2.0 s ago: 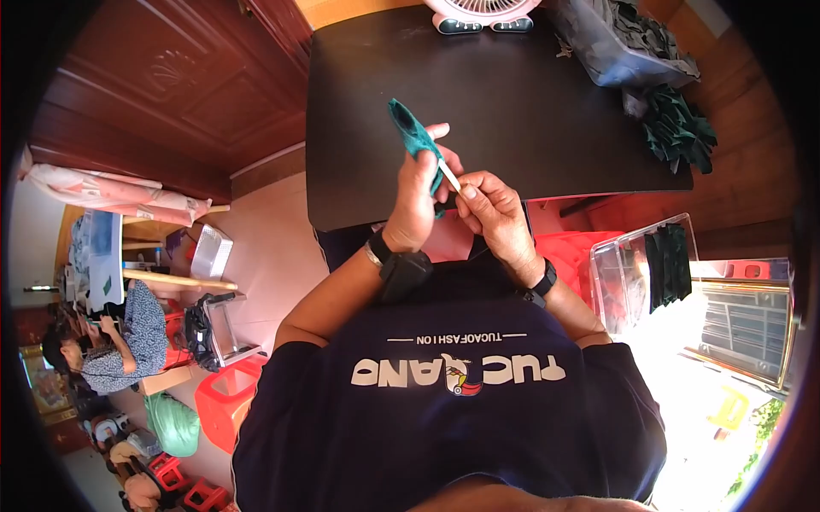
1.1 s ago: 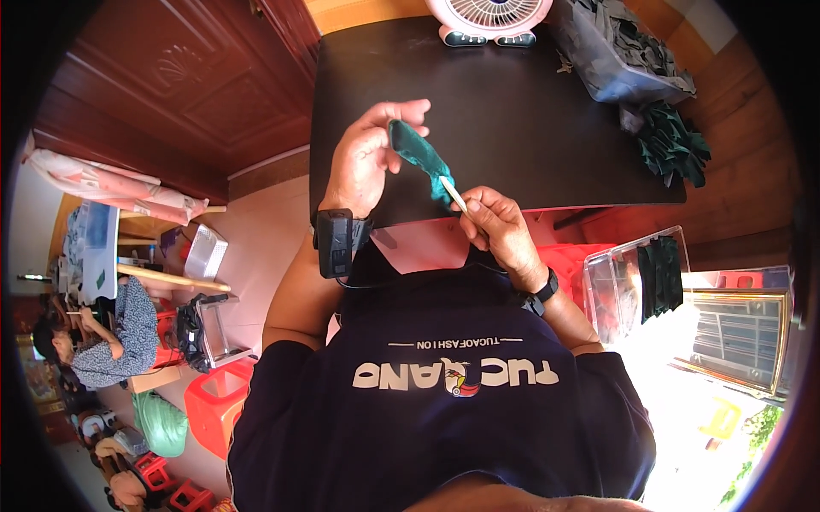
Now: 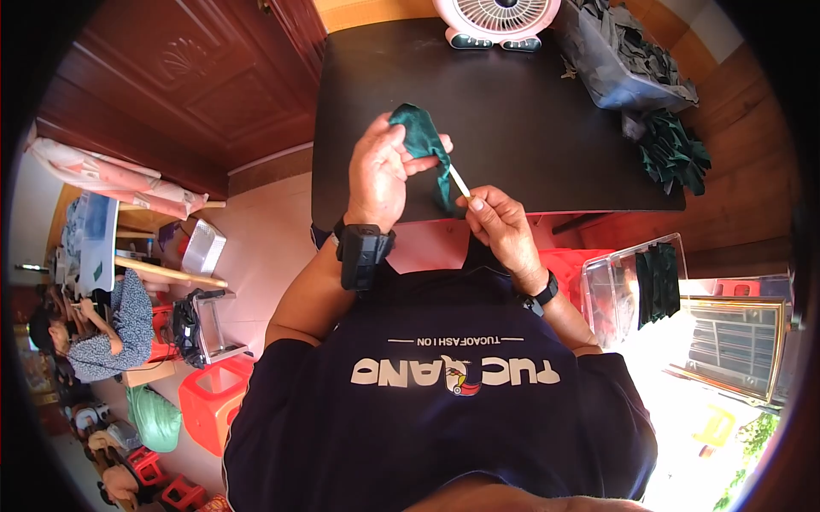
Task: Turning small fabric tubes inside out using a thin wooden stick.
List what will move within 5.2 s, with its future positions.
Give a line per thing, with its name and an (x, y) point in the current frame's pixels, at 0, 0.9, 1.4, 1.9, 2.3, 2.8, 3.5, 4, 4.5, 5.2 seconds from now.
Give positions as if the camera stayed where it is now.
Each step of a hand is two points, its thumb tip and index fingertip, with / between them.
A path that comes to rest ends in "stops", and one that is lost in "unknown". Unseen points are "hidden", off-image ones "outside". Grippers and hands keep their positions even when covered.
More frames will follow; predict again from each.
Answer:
dark green velvet fabric tube: (424, 138) (427, 156) (422, 165) (421, 174) (423, 168) (427, 172) (429, 167) (441, 174) (433, 185) (430, 195)
thin wooden stick: (457, 178) (460, 189) (450, 193) (452, 200) (458, 198) (452, 205) (455, 203) (463, 203) (466, 210) (453, 220)
left hand: (396, 126)/(418, 120) (390, 141)/(407, 130) (391, 145)/(403, 140) (404, 135)/(418, 160) (402, 143)/(415, 153) (408, 130)/(420, 154) (409, 138)/(418, 148) (413, 133)/(422, 135) (403, 164)/(425, 164) (407, 172)/(417, 185)
right hand: (471, 202)/(459, 208) (474, 212)/(476, 207) (467, 213)/(461, 212) (461, 217)/(461, 215) (464, 219)/(465, 212) (462, 222)/(453, 230) (462, 221)/(456, 226) (466, 218)/(465, 220) (466, 221)/(472, 218) (457, 234)/(457, 235)

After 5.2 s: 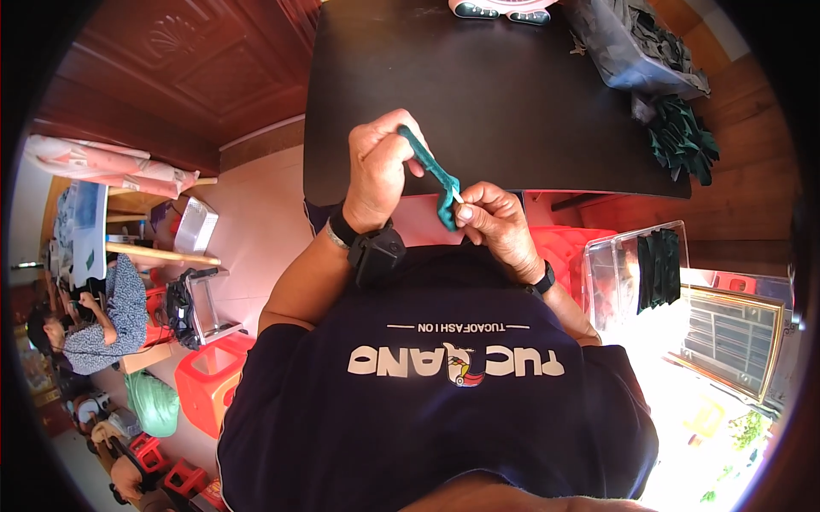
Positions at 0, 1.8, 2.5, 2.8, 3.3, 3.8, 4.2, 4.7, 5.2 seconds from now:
dark green velvet fabric tube: (433, 168) (440, 122) (439, 126) (434, 127) (435, 121) (423, 141) (433, 143) (439, 148) (429, 160)
thin wooden stick: (456, 195) (461, 158) (458, 175) (456, 169) (455, 178) (453, 175) (464, 173) (471, 172) (457, 185)
left hand: (409, 143)/(419, 156) (403, 110)/(432, 83) (427, 116)/(450, 113) (422, 115)/(436, 95) (440, 125)/(447, 110) (402, 112)/(424, 114) (401, 123)/(416, 117) (407, 127)/(434, 123) (406, 142)/(413, 151)
right hand: (460, 209)/(460, 210) (469, 171)/(456, 175) (473, 182)/(457, 202) (467, 183)/(457, 192) (466, 186)/(452, 197) (468, 187)/(455, 196) (475, 185)/(462, 192) (480, 188)/(478, 190) (470, 194)/(456, 211)

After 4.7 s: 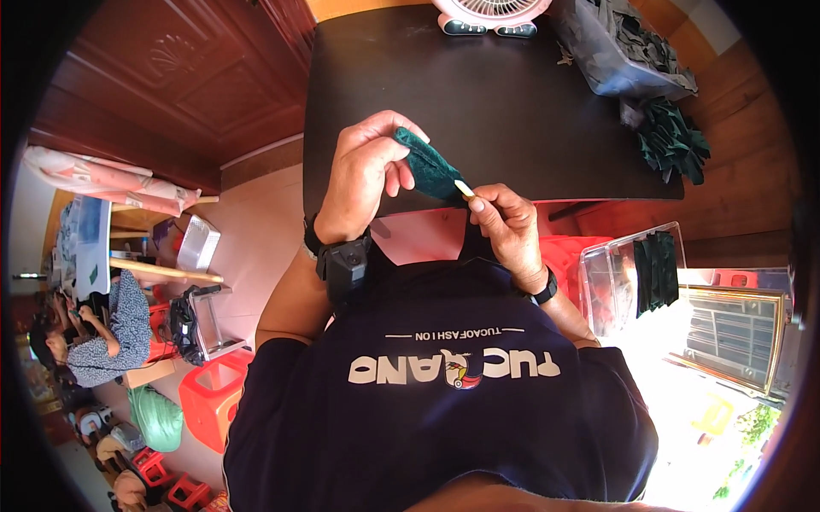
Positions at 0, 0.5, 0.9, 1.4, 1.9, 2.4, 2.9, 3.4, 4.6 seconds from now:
dark green velvet fabric tube: (429, 166) (420, 177) (424, 179) (415, 178) (426, 178) (430, 180) (421, 162) (399, 138) (389, 139)
thin wooden stick: (463, 187) (449, 201) (452, 196) (447, 197) (452, 194) (454, 193) (454, 174) (460, 149) (541, 123)
left hand: (398, 147)/(423, 143) (398, 161)/(405, 170) (400, 165)/(407, 177) (388, 158)/(396, 168) (405, 160)/(406, 174) (407, 162)/(406, 176) (388, 133)/(408, 111) (343, 109)/(361, 109) (354, 166)/(349, 125)
right hand: (472, 202)/(470, 204) (461, 209)/(449, 226) (462, 207)/(459, 210) (457, 210)/(457, 215) (464, 199)/(456, 217) (464, 196)/(461, 211) (467, 179)/(464, 192) (494, 171)/(498, 172) (409, 191)/(413, 139)

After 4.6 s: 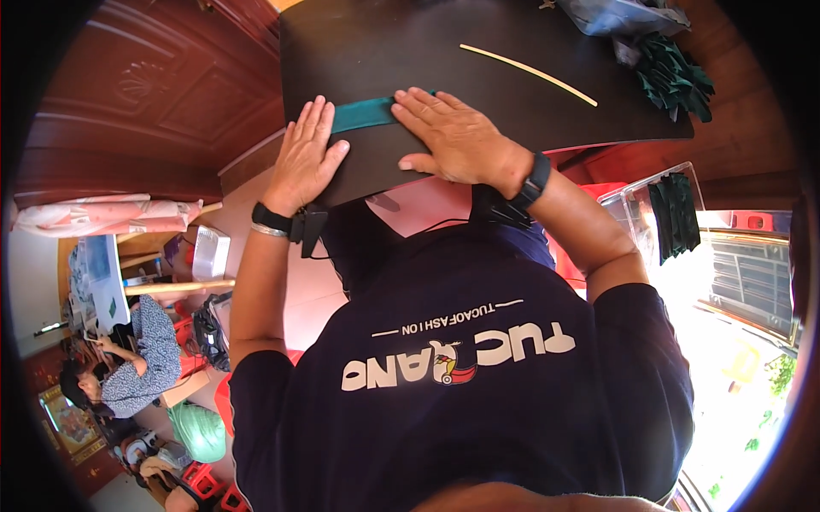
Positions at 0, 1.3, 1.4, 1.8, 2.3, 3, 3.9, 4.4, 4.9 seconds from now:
dark green velvet fabric tube: (374, 111) (417, 121) (431, 132) (459, 124) (429, 169) (462, 142) (459, 138) (442, 138) (513, 159)
left hand: (343, 145)/(330, 105) (382, 185)/(374, 126) (388, 200)/(381, 142) (395, 193)/(392, 139) (375, 190)/(380, 165) (362, 176)/(370, 157) (416, 203)/(424, 151) (391, 175)/(402, 140) (465, 162)/(474, 154)
right hand: (404, 160)/(399, 106) (455, 157)/(466, 98) (474, 159)/(486, 103) (415, 201)/(401, 139) (492, 171)/(479, 154) (532, 101)/(537, 90) (492, 152)/(500, 101) (480, 114)/(497, 100) (570, 162)/(574, 140)

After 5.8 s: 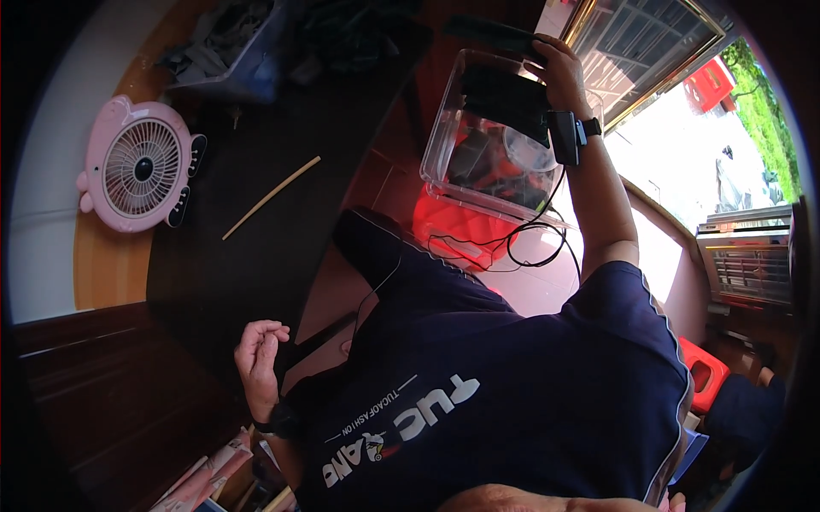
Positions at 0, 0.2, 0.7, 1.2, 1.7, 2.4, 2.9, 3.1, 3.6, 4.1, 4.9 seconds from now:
dark green velvet fabric tube: (491, 36) (498, 65) (498, 68) (509, 73) hidden hidden hidden hidden hidden hidden hidden
gray inside-out fabric tube: hidden hidden hidden hidden hidden hidden outside (192, 11) (177, 291) (225, 324) (235, 329)
left hand: (272, 333)/(279, 325) (273, 343)/(280, 335) (280, 356)/(287, 347) (277, 351)/(280, 341) (262, 347)/(265, 338) (256, 367)/(260, 358) (260, 373)/(262, 363) (241, 378)/(245, 368) (181, 303)/(186, 283) (220, 327)/(223, 311) (229, 335)/(234, 333)
right hand: (537, 43)/(534, 35) (533, 68)/(530, 64) (531, 74)/(532, 74) (551, 65)/(567, 70) outside (229, 21)/(224, 17) (234, 4)/outside (183, 6)/outside (148, 282)/(153, 269) (221, 315)/(228, 313) (235, 330)/(235, 324)

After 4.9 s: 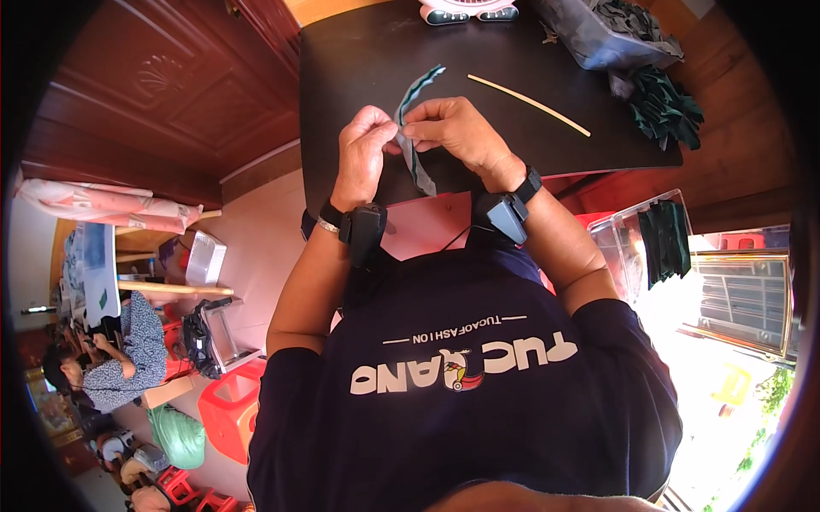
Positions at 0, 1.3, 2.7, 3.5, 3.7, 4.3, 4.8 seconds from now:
gray inside-out fabric tube: (401, 128) (395, 141) (384, 139) (387, 139) (388, 134) (383, 139) (382, 142)
left hand: (390, 124)/(393, 129) (396, 143)/(388, 148) (385, 137)/(387, 136) (372, 138)/(388, 120) (385, 131)/(400, 119) (378, 122)/(382, 114) (366, 132)/(380, 124)
right hand: (405, 129)/(402, 125) (400, 143)/(397, 144) (401, 136)/(404, 132) (402, 133)/(406, 129) (401, 129)/(405, 125) (391, 130)/(399, 121) (397, 126)/(402, 119)

